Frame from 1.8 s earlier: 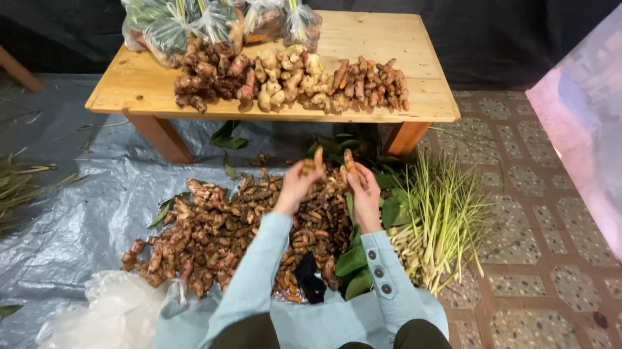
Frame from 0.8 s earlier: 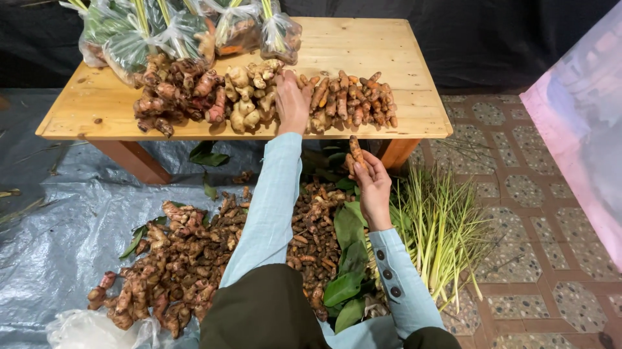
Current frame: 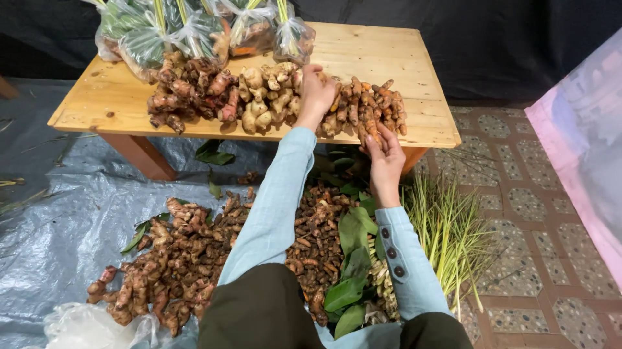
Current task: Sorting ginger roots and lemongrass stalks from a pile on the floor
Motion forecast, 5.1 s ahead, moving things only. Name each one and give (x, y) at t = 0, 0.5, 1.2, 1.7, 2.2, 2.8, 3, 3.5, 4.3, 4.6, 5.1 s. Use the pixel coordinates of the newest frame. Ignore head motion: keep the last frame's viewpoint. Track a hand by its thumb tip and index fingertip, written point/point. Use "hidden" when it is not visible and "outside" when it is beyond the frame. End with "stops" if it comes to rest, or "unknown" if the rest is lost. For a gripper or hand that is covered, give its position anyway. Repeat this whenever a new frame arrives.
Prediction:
brown turmeric root: (373, 131) (378, 123) (347, 69) (347, 83) (343, 91) stops
small turmeric root: hidden hidden hidden hidden hidden (325, 152) (373, 138) (382, 100) (384, 98) (380, 95) (384, 100)
left hand: (332, 80)/(322, 69) (320, 78)/(320, 69) (335, 72)/(326, 71) (333, 97)/(328, 88) (318, 86)/(324, 88) (304, 134)/(329, 127) (321, 136)/(332, 131) (314, 196)/(320, 190) (292, 237)/(296, 231) (288, 244)/(292, 237) (275, 252)/(278, 247)
right hand: (369, 136)/(379, 124) (377, 136)/(387, 122) (340, 78)/(346, 72) (337, 108)/(342, 82) (342, 103)/(344, 92) (325, 163)/(331, 153) (357, 134)/(361, 125) (380, 99)/(379, 93) (380, 105)/(381, 90) (373, 106)/(379, 87) (374, 142)/(376, 131)

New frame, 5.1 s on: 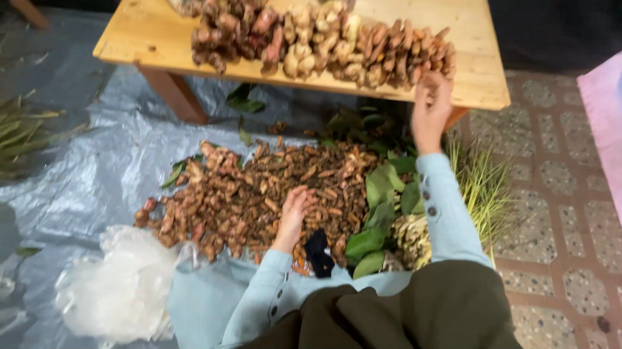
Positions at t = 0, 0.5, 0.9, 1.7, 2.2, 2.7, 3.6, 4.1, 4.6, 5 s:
black cloth: (319, 253) (310, 252) (319, 255) (319, 268) (357, 264) (445, 263) (403, 255) (397, 264) (336, 281) (326, 287)
lemongrass stalk: hidden hidden hidden hidden hidden hidden (415, 194) (399, 202) (345, 195) (301, 183)
left hand: (305, 192)/(307, 187) (284, 229)/(284, 225) (311, 248)/(302, 237) (320, 259)/(319, 257) (302, 245)/(308, 257) (421, 238)/(413, 225) (405, 231)/(400, 211) (364, 230)/(367, 232) (296, 262)/(304, 257) (306, 261)/(310, 253)
right hand: (420, 86)/(424, 73) (312, 251)/(312, 239) (333, 249)/(332, 248) (325, 258)/(328, 241) (374, 247)/(365, 249) (476, 256)/(482, 251) (409, 231)/(419, 230) (400, 259)/(406, 249) (343, 287)/(345, 257) (331, 282)/(329, 255)

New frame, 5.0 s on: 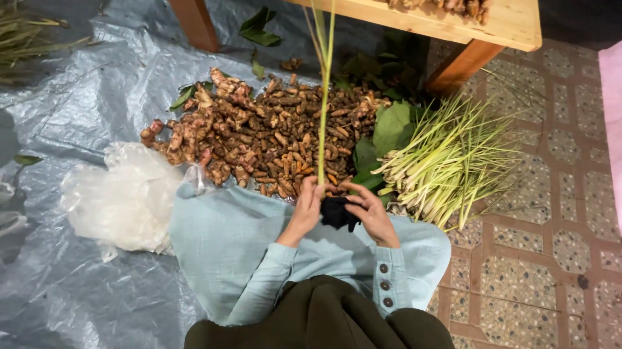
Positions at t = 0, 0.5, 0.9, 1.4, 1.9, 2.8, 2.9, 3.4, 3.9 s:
black cloth: (338, 212) (355, 208) (354, 206) (328, 203) (355, 170) (332, 174) (333, 168) (371, 136) (321, 179)
lemongrass stalk: (324, 107) (349, 110) (314, 109) (332, 93) (346, 89) (397, 118) (399, 117) (386, 128) (382, 114)
left hand: (321, 186)/(324, 180) (332, 189)/(337, 183) (319, 179)/(325, 176) (334, 166)/(339, 162) (328, 176)/(334, 171) (326, 185)/(328, 180) (330, 180)/(333, 182) (308, 171)/(314, 170) (299, 165)/(312, 156)
right hand: (345, 206)/(345, 181) (367, 181)/(367, 160) (376, 174)/(383, 160) (337, 196)/(330, 196) (382, 171)/(370, 159) (332, 169)/(332, 167) (338, 160)/(339, 159) (375, 132)/(377, 130) (323, 172)/(323, 169)

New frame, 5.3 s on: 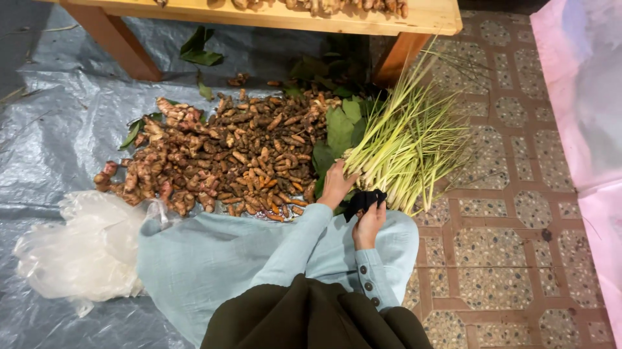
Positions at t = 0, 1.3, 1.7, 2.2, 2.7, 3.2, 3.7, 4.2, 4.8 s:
black cloth: (364, 202) (285, 193) (297, 182) (313, 163) (291, 196) (296, 208) (303, 205) (278, 201) (302, 162)
lemongrass stalk: (377, 121) (260, 126) (263, 127) (258, 124) (250, 122) (266, 124) (253, 125) (302, 120) (333, 136)
lemongrass stalk: hidden (337, 139) (335, 142) (334, 145) (327, 122) (270, 125) (258, 126) (318, 125) (337, 139)
left hand: (357, 177)/(347, 168) (287, 200)/(283, 192) (290, 200)/(285, 192) (287, 195)/(288, 194) (271, 188)/(281, 188) (290, 188)/(291, 186) (276, 185)/(282, 184) (285, 202)/(292, 213) (268, 188)/(283, 191)
right hand: (377, 197)/(375, 193) (282, 194)/(289, 184) (303, 172)/(305, 170) (316, 152)/(319, 153) (293, 192)/(294, 186) (289, 208)/(288, 203) (311, 194)/(307, 192) (282, 195)/(285, 190) (310, 160)/(311, 156)

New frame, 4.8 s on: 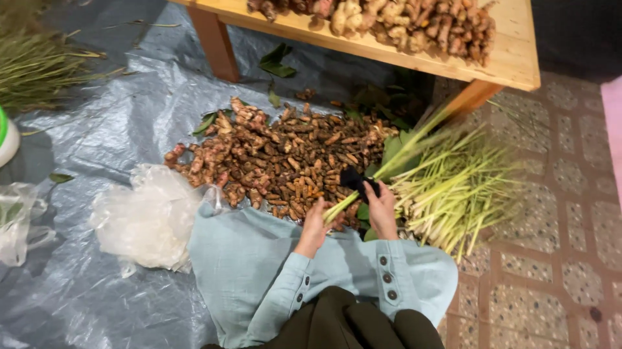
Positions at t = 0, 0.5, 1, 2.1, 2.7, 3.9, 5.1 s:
black cloth: (358, 181) (330, 209) (349, 221) (394, 229) (396, 225) (397, 185) (349, 225)
lemongrass stalk: (394, 163) (380, 148) (367, 145) (391, 147) (395, 143) (332, 154) (319, 143)
lemongrass stalk: (398, 167) (383, 151) (373, 149) (394, 150) (399, 144) (338, 155) (322, 144)
lemongrass stalk: hidden hidden hidden hidden (402, 147) (401, 176) (326, 148)
left hand: (321, 198)/(333, 205) (309, 200)/(320, 198) (359, 204)/(360, 203) (392, 212)/(389, 209) (391, 210)/(387, 206) (350, 218)/(346, 213) (334, 190)/(339, 195)
right hand: (366, 181)/(368, 178) (333, 207)/(335, 200) (338, 220)/(340, 213) (405, 221)/(401, 220) (398, 221)/(401, 220) (388, 176)/(397, 173) (334, 226)/(339, 218)

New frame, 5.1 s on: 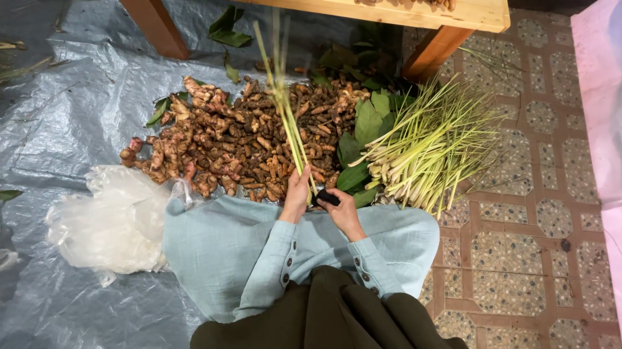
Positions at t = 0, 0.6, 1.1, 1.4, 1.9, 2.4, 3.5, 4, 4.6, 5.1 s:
black cloth: (328, 198) (356, 199) (390, 201) (386, 192) (336, 187) (372, 157) (321, 203) (321, 201) (317, 199) (328, 202)
lemongrass stalk: (285, 116) (327, 106) (419, 118) (366, 108) (321, 124) (281, 132) (278, 119) (284, 121) (266, 127) (264, 131)
lemongrass stalk: (289, 116) (330, 107) (422, 121) (369, 109) (325, 124) (285, 133) (281, 119) (286, 121) (269, 127) (267, 130)
lemongrass stalk: (294, 121) (334, 109) (425, 123) (371, 111) (328, 125) (289, 133) (283, 119) (289, 121) (271, 127) (269, 130)
lemongrass stalk: hidden hidden hidden (373, 113) (332, 123) (380, 155) (287, 125) (295, 125) (274, 129) (272, 132)
left hand: (308, 165)/(314, 168) (352, 175)/(345, 175) (390, 177)/(386, 173) (375, 182)/(372, 180) (337, 198)/(335, 192) (320, 200)/(315, 195) (307, 172)/(311, 180) (308, 168)/(314, 178) (301, 161)/(308, 180) (297, 157)/(303, 165)
right hand: (313, 202)/(317, 193) (357, 191)/(362, 192) (409, 195)/(396, 198) (402, 191)/(390, 188) (337, 187)/(339, 182) (375, 154)/(378, 152) (316, 205)/(316, 194) (319, 201)/(319, 195) (312, 202)/(316, 195) (328, 199)/(329, 190)

